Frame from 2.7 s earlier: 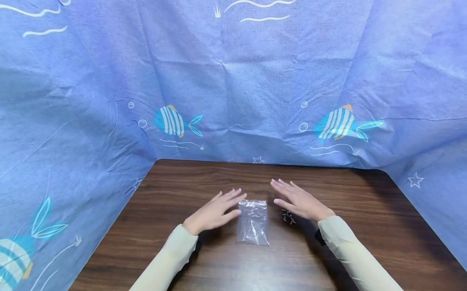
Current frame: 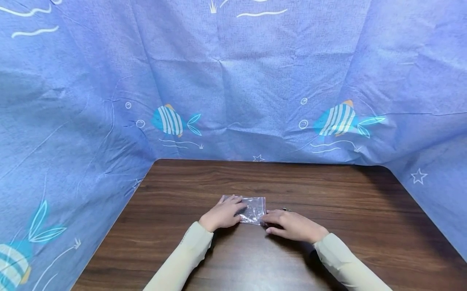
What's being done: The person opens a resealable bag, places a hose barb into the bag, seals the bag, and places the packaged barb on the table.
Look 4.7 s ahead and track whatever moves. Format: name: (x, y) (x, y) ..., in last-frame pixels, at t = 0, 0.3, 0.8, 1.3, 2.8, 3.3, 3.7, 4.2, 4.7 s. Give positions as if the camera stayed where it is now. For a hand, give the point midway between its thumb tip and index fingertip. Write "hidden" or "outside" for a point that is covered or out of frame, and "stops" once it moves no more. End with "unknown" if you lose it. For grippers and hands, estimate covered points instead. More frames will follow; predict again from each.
left hand: (245, 212) (252, 210) (259, 209) (258, 214) (258, 215) (257, 216) stops
right hand: (265, 226) (268, 214) (269, 206) (266, 208) (261, 212) stops

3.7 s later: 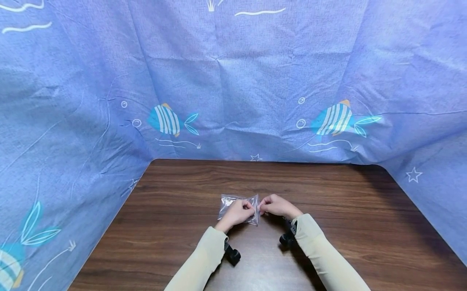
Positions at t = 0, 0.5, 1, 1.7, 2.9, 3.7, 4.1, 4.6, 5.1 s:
left hand: (253, 215) (258, 212) (254, 212) (247, 207) (239, 209) (252, 204) stops
right hand: (261, 212) (259, 211) (259, 210) (264, 207) (269, 210) (265, 207) (266, 205) (278, 201) (288, 205)

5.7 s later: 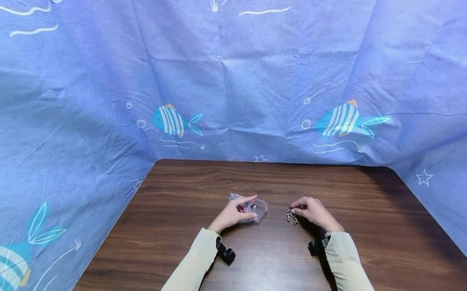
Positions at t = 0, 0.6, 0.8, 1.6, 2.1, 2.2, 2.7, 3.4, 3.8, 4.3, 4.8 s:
small metal hose barb: (290, 210) (290, 210) (290, 210) (289, 210) (288, 206) (286, 206) (275, 202) (263, 203) (262, 204) hidden hidden
right hand: (293, 211) (293, 212) (293, 213) (292, 213) (291, 208) (290, 206) (277, 202) (264, 204) (263, 204) (269, 205) (281, 206)

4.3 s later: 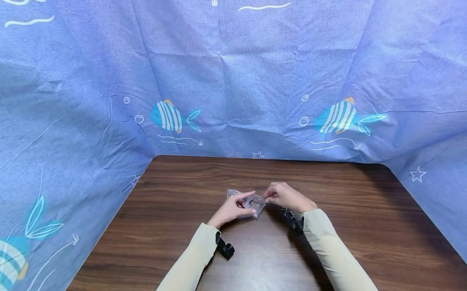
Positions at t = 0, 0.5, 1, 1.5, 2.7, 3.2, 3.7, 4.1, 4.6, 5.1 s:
small metal hose barb: hidden hidden (284, 207) (284, 207) (283, 205) (281, 204) (280, 203) (275, 200) (265, 198) (261, 197)
right hand: (266, 201) (279, 202) (286, 206) (286, 207) (285, 207) (285, 206) (283, 204) (278, 200) (268, 199) (262, 199)

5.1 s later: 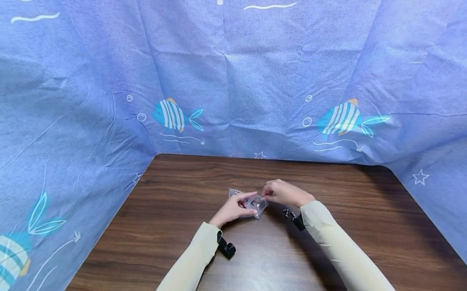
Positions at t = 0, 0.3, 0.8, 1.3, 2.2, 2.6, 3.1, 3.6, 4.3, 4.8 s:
small metal hose barb: hidden hidden (285, 212) (285, 212) (282, 209) (282, 208) (281, 206) (278, 202) (268, 199) (263, 197)
right hand: (265, 199) (265, 200) (274, 203) (282, 208) (285, 211) (285, 210) (285, 209) (282, 204) (272, 201) (266, 200)

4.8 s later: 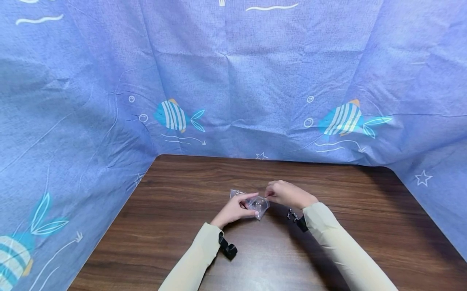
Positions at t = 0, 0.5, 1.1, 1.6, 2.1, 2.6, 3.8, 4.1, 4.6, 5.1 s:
small metal hose barb: hidden hidden hidden hidden (289, 211) (289, 211) (285, 205) (283, 203) (276, 200) (270, 199)
right hand: (267, 201) (266, 201) (274, 204) (283, 205) (291, 208) (293, 212) (289, 207) (286, 204) (278, 200) (272, 200)

